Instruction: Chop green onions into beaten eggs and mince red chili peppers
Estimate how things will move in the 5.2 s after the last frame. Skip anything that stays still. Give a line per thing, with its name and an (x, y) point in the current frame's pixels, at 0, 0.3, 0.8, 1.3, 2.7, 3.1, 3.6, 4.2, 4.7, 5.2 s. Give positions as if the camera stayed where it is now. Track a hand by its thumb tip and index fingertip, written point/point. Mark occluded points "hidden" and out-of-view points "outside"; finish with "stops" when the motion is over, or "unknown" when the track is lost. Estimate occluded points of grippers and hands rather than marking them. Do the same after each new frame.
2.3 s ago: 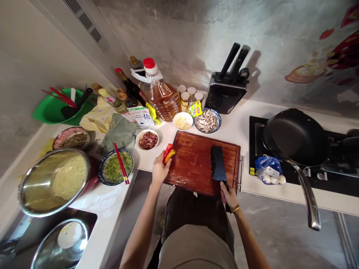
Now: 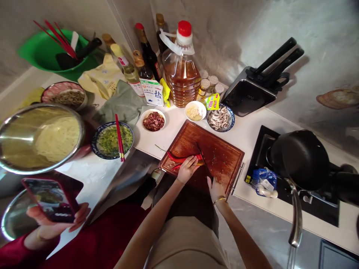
black cleaver: (205, 162) (208, 164) (204, 157) (202, 162) (206, 163) (203, 161) (203, 158) (199, 158) (200, 159) (198, 156)
right hand: (209, 177)/(211, 179) (215, 182)/(214, 183) (210, 174)/(211, 176) (209, 179)/(212, 182) (214, 180)/(214, 184) (213, 181)/(212, 183) (210, 176)/(210, 178) (206, 174)/(209, 175) (209, 178)/(209, 181) (205, 172)/(207, 174)

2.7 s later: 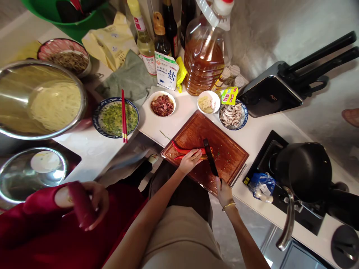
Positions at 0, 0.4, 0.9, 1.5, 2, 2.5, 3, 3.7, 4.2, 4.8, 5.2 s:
black cleaver: (211, 159) (209, 157) (209, 153) (205, 153) (206, 155) (203, 151) (205, 154) (205, 153) (204, 149) (203, 154) (205, 149)
right hand: (217, 177)/(214, 180) (215, 178)/(213, 179) (213, 172)/(211, 174) (209, 170)/(210, 171) (212, 174)/(210, 176) (207, 167)/(209, 169) (212, 174)/(211, 178) (212, 172)/(211, 174) (208, 166)/(207, 169) stops

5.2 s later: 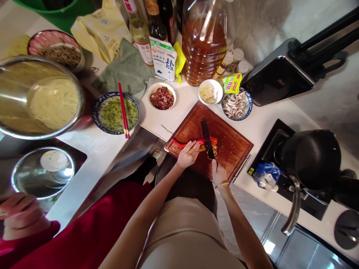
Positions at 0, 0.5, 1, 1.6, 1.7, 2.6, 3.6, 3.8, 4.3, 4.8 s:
black cleaver: (208, 141) (204, 143) (206, 145) (208, 141) (207, 143) (206, 143) (211, 140) (205, 142) (204, 153) (204, 144)
right hand: (214, 160)/(211, 163) (210, 162)/(210, 165) (213, 165)/(212, 168) (215, 160)/(212, 163) (215, 162)/(212, 164) (214, 162)/(212, 166) (214, 158)/(209, 163) (211, 163)/(210, 164) (206, 169)/(208, 172) (210, 165)/(208, 166)

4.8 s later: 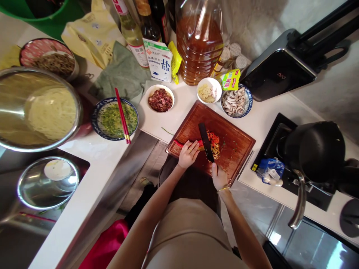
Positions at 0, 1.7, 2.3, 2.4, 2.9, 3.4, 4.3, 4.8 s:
black cleaver: (206, 144) (206, 146) (205, 142) (204, 144) (201, 141) (205, 146) (203, 144) (202, 151)
right hand: (214, 164)/(212, 166) (214, 166)/(213, 168) (211, 161)/(211, 161) (211, 163)/(211, 164) (207, 158)/(207, 160) (212, 166)/(210, 167) (208, 162)/(206, 165) (207, 170)/(208, 172)

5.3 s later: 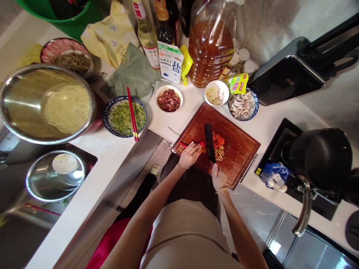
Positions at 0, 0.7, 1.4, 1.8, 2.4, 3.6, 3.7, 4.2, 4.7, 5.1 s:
black cleaver: (210, 145) (210, 141) (206, 141) (208, 148) (206, 146) (207, 146) (207, 149) (207, 146) (203, 144) (209, 145)
right hand: (215, 165)/(211, 168) (215, 160)/(211, 163) (212, 160)/(210, 160) (214, 167)/(211, 170) (212, 163)/(210, 164) (213, 166)/(211, 168) (212, 167)/(210, 170) (213, 164)/(210, 164) (208, 162)/(209, 162) (216, 166)/(213, 168)

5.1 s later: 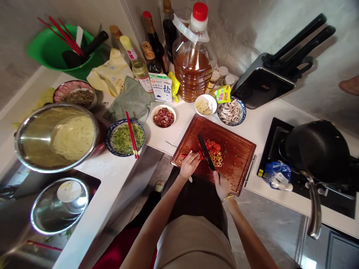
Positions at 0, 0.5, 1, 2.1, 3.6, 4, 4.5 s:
black cleaver: (206, 153) (207, 163) (205, 152) (203, 157) (202, 153) (203, 155) (199, 148)
right hand: (215, 172)/(214, 175) (213, 178)/(214, 179) (214, 169)/(212, 171) (213, 174)/(214, 179) (213, 170)/(214, 171) (215, 172)/(215, 175) (208, 163)/(208, 166)

